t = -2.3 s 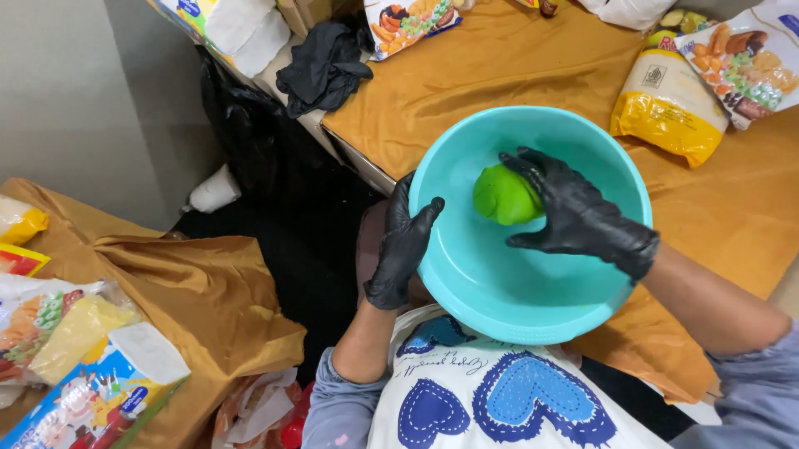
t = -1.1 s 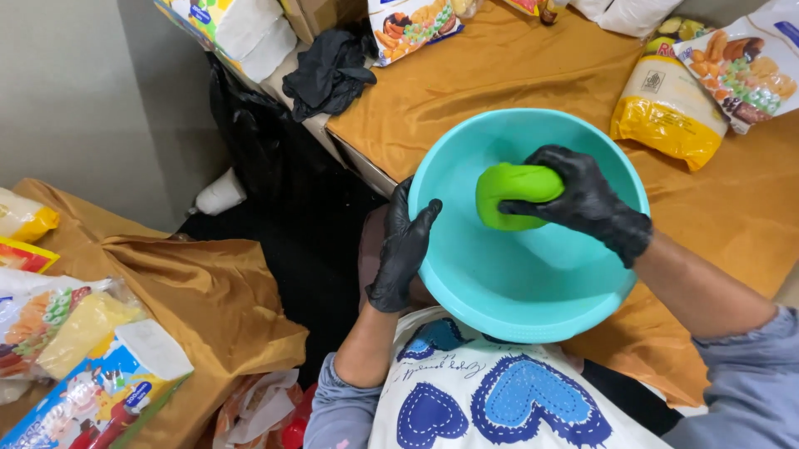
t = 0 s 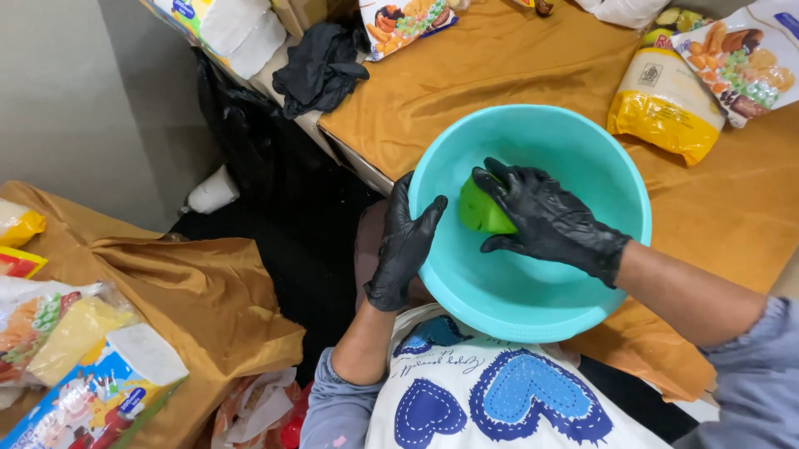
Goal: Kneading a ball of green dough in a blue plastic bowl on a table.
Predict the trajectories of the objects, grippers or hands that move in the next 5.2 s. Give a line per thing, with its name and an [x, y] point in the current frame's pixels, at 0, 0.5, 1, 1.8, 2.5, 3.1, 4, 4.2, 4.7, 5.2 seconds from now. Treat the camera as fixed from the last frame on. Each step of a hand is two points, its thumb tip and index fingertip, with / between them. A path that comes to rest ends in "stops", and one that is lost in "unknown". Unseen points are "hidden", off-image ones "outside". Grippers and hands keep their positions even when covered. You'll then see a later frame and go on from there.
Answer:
green dough ball: [489, 205] [528, 196] [484, 202] [504, 208] [524, 218] [515, 209] [534, 190] [502, 206] [521, 193] [498, 200]
blue plastic bowl: [529, 223] [529, 223] [529, 223] [528, 221] [527, 218] [520, 210] [525, 218] stops
left hand: [448, 191]/[432, 174] [436, 190]/[423, 171] [430, 188]/[424, 172] [426, 189]/[417, 169] [426, 194]/[415, 167] [417, 205]/[412, 171] [421, 200]/[411, 162] [423, 203]/[413, 162] [427, 203]/[409, 168] [422, 192]/[411, 165]
right hand: [477, 251]/[479, 174] [530, 221]/[544, 170] [473, 221]/[483, 179] [484, 216]/[498, 182] [501, 217]/[487, 189] [493, 218]/[493, 183] [548, 228]/[541, 162] [525, 221]/[508, 162] [560, 205]/[550, 145] [483, 214]/[491, 175]

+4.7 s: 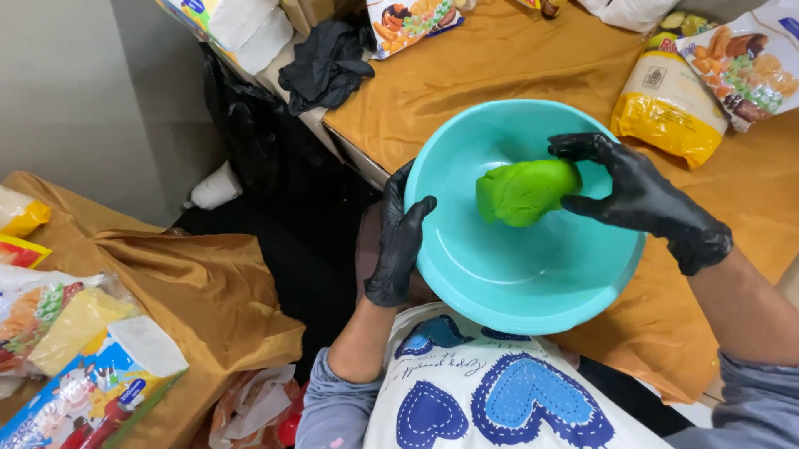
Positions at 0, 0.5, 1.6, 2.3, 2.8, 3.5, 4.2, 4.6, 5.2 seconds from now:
green dough ball: [524, 192] [501, 199] [515, 209] [538, 175] [492, 221] [520, 206] [512, 172] [507, 188] [508, 183]
blue plastic bowl: [526, 217] [530, 220] [528, 222] [529, 226] [533, 223] [543, 217] stops
left hand: [430, 200]/[413, 166] [426, 189]/[415, 163] [433, 196]/[415, 161] [427, 196]/[416, 163] [429, 195]/[416, 163] [518, 202]/[513, 168] [481, 174]/[490, 179] [492, 227]/[491, 188] [485, 216]/[496, 184]
right hand: [563, 204]/[554, 144] [486, 213]/[494, 174] [537, 224]/[526, 170] [560, 204]/[563, 147] [504, 223]/[464, 206] [526, 224]/[530, 166] [495, 213]/[512, 177] [538, 210]/[526, 189] [513, 190]/[512, 180]

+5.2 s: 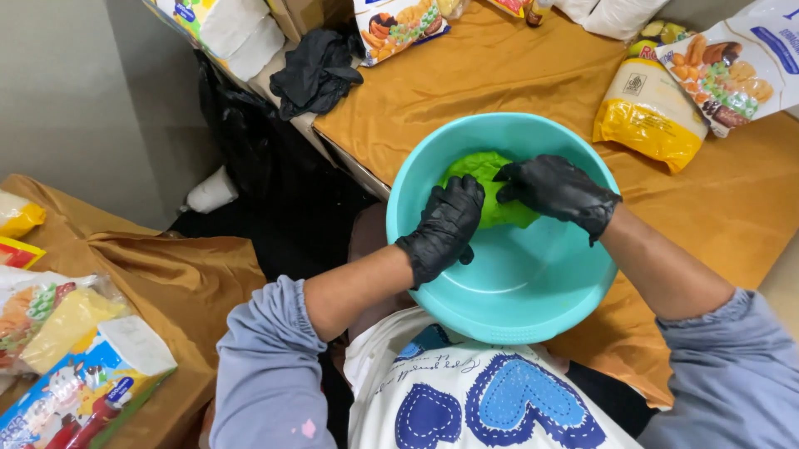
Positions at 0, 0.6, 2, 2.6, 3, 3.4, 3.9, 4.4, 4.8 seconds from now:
green dough ball: [491, 190] [489, 205] [479, 207] [485, 193] [500, 194] [480, 181] [481, 207] stops
left hand: [469, 221]/[478, 190] [472, 223]/[471, 202] [474, 215]/[467, 170] [459, 208]/[461, 173] [464, 210]/[482, 162] [506, 202]/[504, 190] [501, 250]/[471, 216] [493, 196]/[487, 177] [494, 259]/[490, 196]
right hand: [495, 196]/[495, 186] [514, 223]/[501, 194] [493, 231]/[496, 191] [474, 245]/[507, 164] [513, 228]/[497, 185] [488, 263]/[507, 172] [485, 256]/[499, 205] [495, 245]/[510, 202] [495, 250]/[508, 185]

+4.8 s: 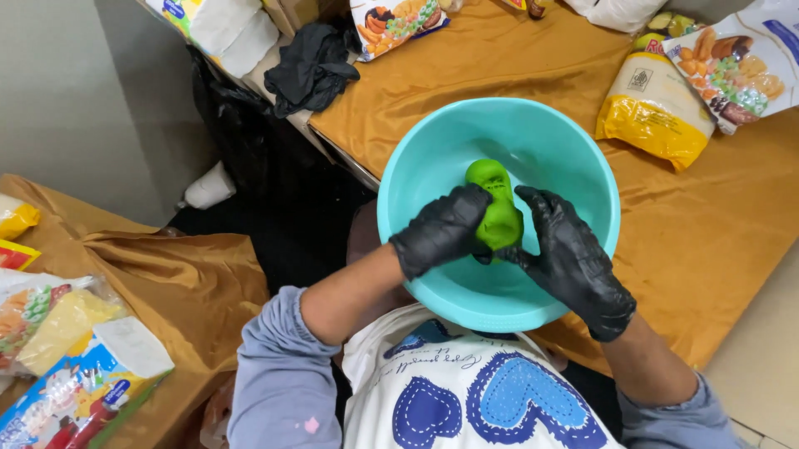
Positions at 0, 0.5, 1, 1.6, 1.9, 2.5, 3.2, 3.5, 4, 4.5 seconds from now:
green dough ball: [493, 207] [492, 201] [485, 191] [498, 176] [492, 172] [471, 188] [512, 203] [481, 207] [525, 207] [504, 192]
left hand: [499, 262]/[496, 196] [497, 260]/[485, 180] [489, 208]/[486, 167] [465, 170]/[465, 127] [465, 167]/[465, 115] [439, 186]/[409, 135] [417, 186]/[404, 156] [417, 179]/[408, 150] [415, 180]/[400, 154] [411, 184]/[400, 158]
right hand: [501, 253]/[516, 186] [496, 224]/[497, 193] [487, 245]/[496, 168] [486, 184]/[496, 137] [491, 208]/[502, 139] [464, 246]/[454, 159] [526, 260]/[510, 167] [460, 222]/[469, 181] [520, 262]/[507, 154] [494, 218]/[500, 165]

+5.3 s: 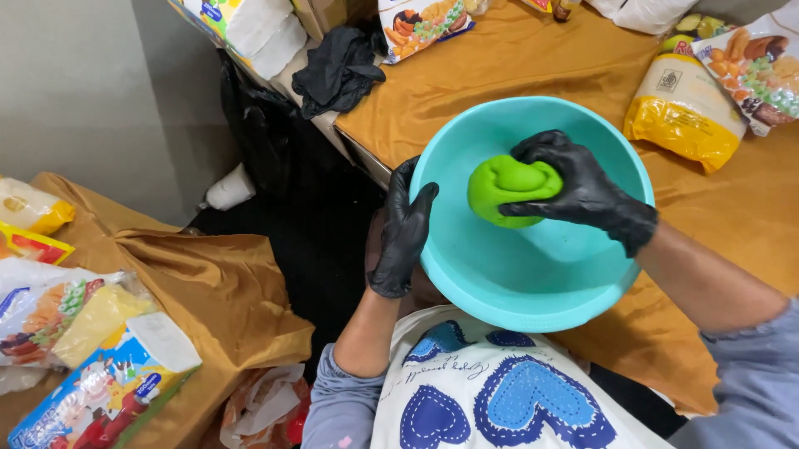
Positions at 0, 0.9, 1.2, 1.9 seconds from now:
green dough ball: [512, 191] [529, 200] [486, 213] [517, 210]
right hand: [509, 215]/[522, 172] [557, 212]/[559, 176] [474, 245]/[471, 183] [507, 260]/[514, 183]

